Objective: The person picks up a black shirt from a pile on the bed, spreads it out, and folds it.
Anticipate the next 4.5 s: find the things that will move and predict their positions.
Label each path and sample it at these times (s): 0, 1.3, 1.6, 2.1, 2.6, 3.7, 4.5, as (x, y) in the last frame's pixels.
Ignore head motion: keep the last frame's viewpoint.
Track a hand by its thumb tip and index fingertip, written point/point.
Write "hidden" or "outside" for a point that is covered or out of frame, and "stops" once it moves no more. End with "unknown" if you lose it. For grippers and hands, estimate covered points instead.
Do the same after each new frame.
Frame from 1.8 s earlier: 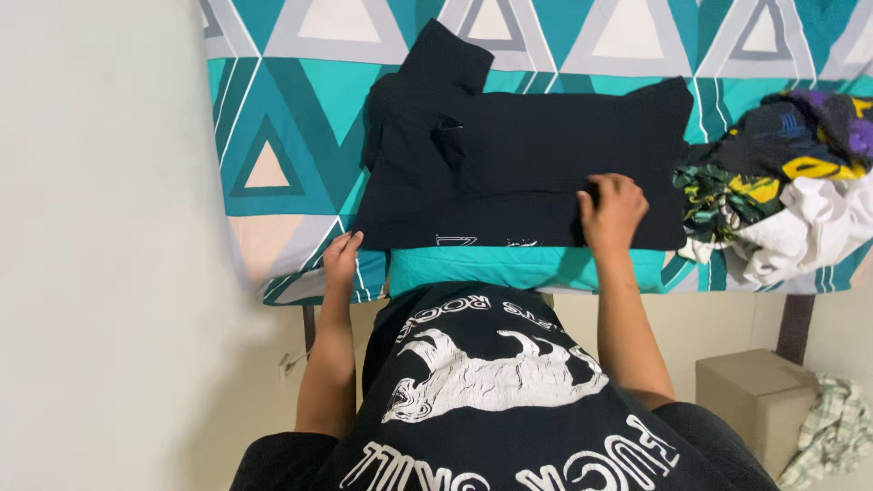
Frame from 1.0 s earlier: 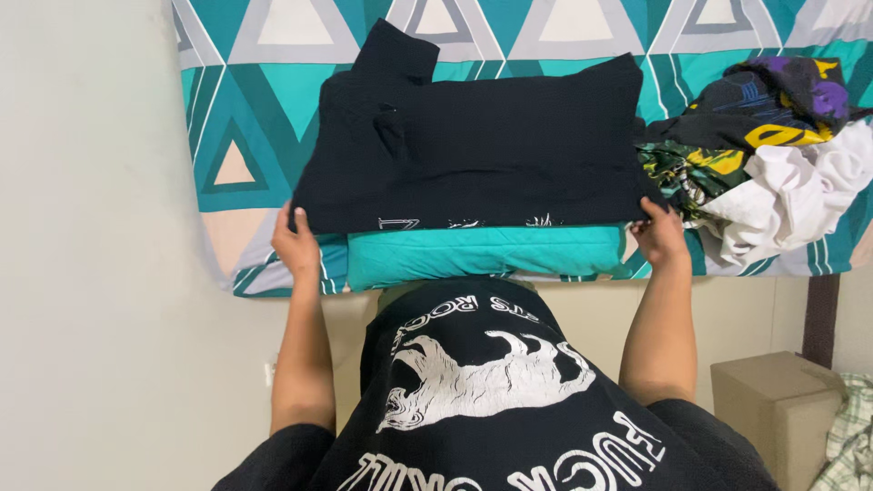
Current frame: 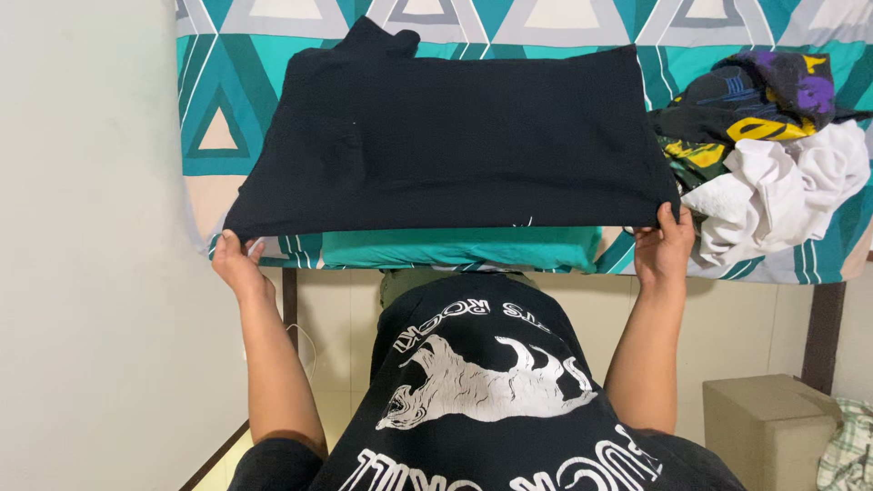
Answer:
black t-shirt: (457, 139) (455, 161) stops
left hand: (228, 232)/(240, 227) (403, 217)/(397, 217) (406, 237)/(385, 232) (318, 211)/(305, 196) (268, 229)/(268, 234) (264, 227)/(270, 236) (284, 220)/(282, 224)
right hand: (664, 204)/(665, 200) (601, 218)/(605, 212) (604, 232)/(599, 230) (583, 229)/(594, 221) (609, 240)/(615, 232) (641, 227)/(640, 225) (617, 211)/(616, 220)

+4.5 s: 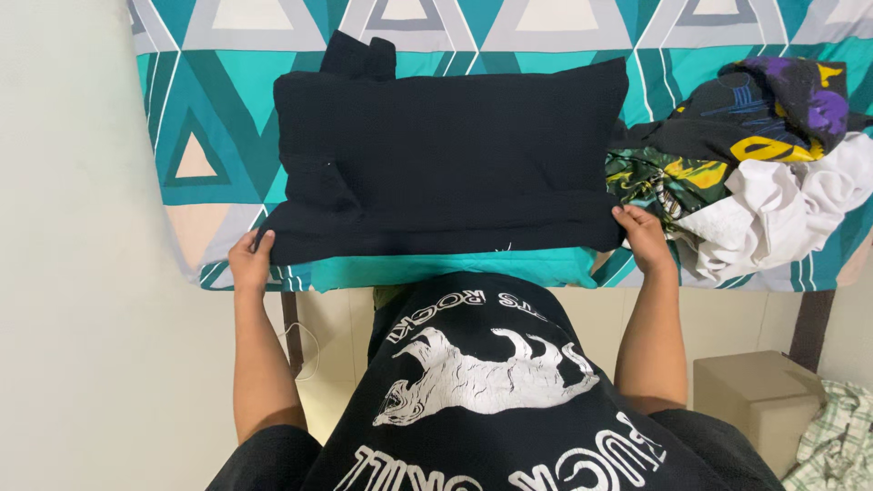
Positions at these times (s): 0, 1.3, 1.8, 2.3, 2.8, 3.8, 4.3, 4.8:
left hand: (271, 228)/(270, 231) (233, 229)/(230, 234) (238, 197)/(230, 203) (275, 234)/(291, 238) (240, 226)/(228, 216) (229, 253)/(211, 247) (254, 243)/(244, 241) (354, 218)/(351, 204)
right hand: (616, 207)/(615, 216) (649, 198)/(644, 198) (636, 199)/(637, 208) (609, 224)/(600, 232) (643, 203)/(629, 189) (635, 228)/(630, 213) (601, 237)/(593, 241) (621, 196)/(608, 191)

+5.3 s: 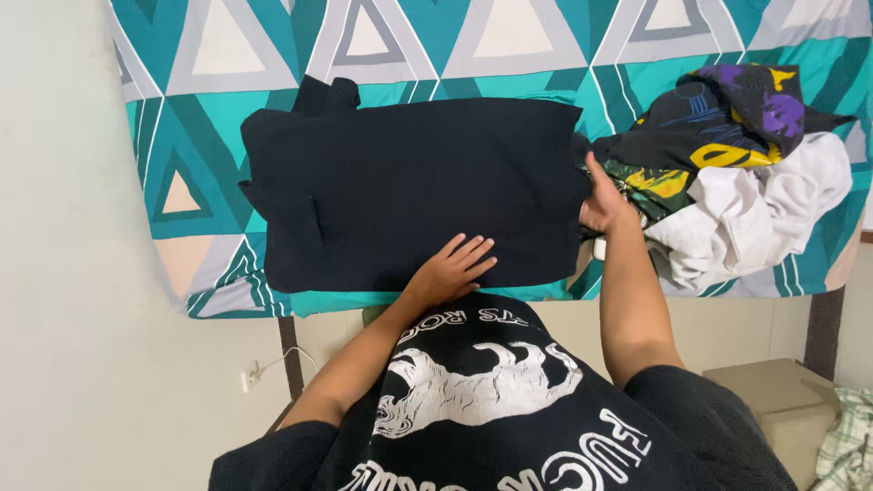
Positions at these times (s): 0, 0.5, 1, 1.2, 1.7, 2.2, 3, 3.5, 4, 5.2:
black t-shirt: (420, 194) (423, 191) (407, 191) (406, 194) (405, 192) (404, 194) (415, 184) (443, 177) (443, 184) (429, 190)
left hand: (480, 288)/(496, 259) (488, 284)/(498, 254) (439, 252)/(438, 235) (382, 253)/(377, 239) (349, 244)/(342, 240) (311, 250)/(298, 232) (239, 252)/(239, 256) (301, 251)/(303, 249) (316, 251)/(306, 233) (316, 186)/(316, 184)
right hand: (587, 156)/(550, 174) (587, 114)/(583, 103) (514, 212)/(515, 213) (534, 240)/(544, 226) (560, 221)/(557, 221) (562, 225)/(563, 230) (585, 250)/(590, 258) (572, 234)/(591, 222) (489, 222)/(516, 196) (361, 182)/(363, 185)

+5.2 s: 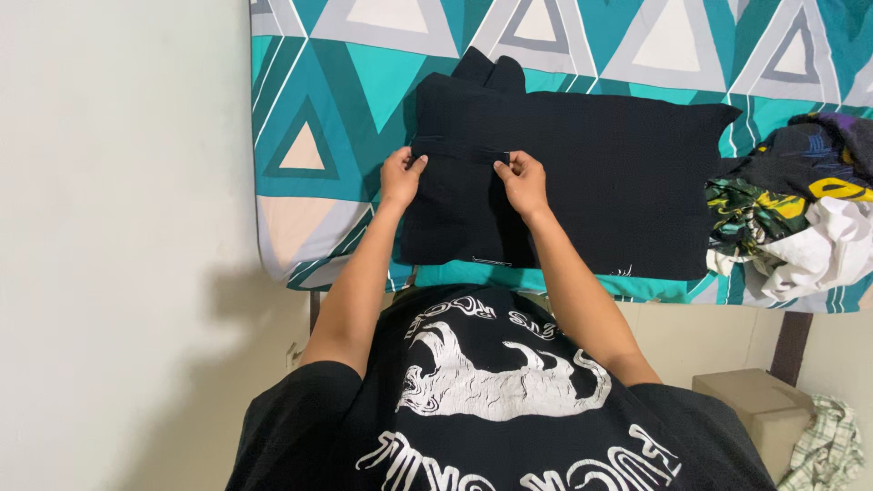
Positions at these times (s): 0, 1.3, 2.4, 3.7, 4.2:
black t-shirt: (557, 183) (573, 179) (545, 161) (538, 167) (527, 177)
left hand: (424, 157)/(421, 155) (415, 218)/(421, 206) (437, 196)/(431, 168) (470, 88)/(459, 70) (396, 73)/(369, 73)
right hand: (497, 162)/(497, 165) (499, 259)/(489, 244) (660, 227)/(673, 208) (652, 110)/(658, 91) (681, 102)/(687, 101)

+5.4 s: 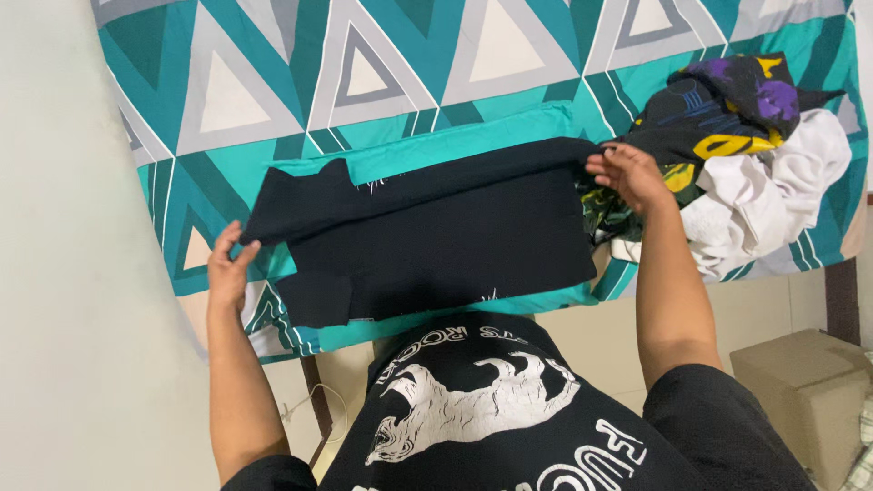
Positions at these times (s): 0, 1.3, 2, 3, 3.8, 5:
black t-shirt: (430, 235) (432, 240) (442, 237) (462, 233) (448, 249) (464, 247)
left hand: (258, 247)/(246, 232) (285, 252)/(271, 248) (304, 266)/(298, 265) (330, 245)/(335, 251) (321, 251)/(313, 240) (351, 259)/(343, 256)
right hand: (610, 150)/(604, 146) (538, 195)/(534, 185) (466, 224)/(459, 217) (395, 222)/(414, 216) (404, 202)/(402, 190) (398, 219)/(404, 203)

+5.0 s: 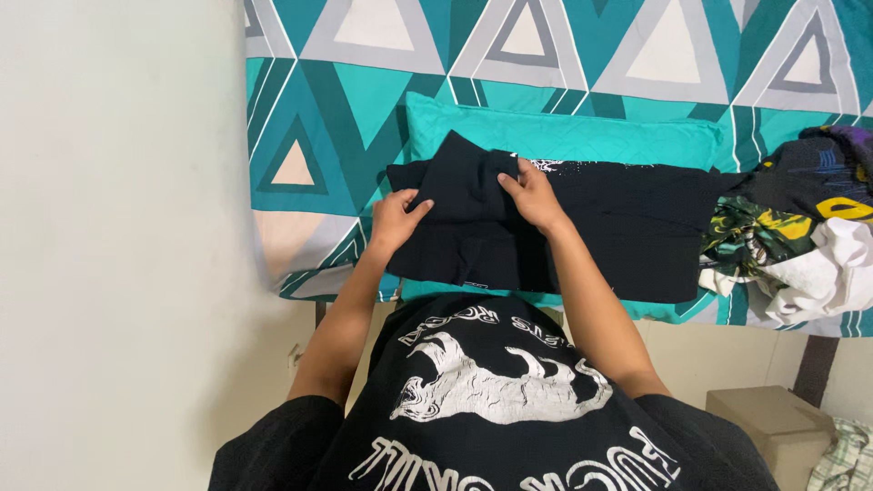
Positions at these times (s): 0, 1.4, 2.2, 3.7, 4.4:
black t-shirt: (552, 226) (549, 199) (550, 193) (534, 208) (557, 217)
left hand: (429, 204)/(420, 199) (423, 160)/(431, 154) (418, 131)/(431, 122) (394, 200)/(397, 188) (395, 165)/(395, 164)
right hand: (497, 179)/(503, 164) (701, 177)/(706, 169) (710, 171)/(718, 161) (683, 222)/(675, 209) (497, 189)/(505, 191)

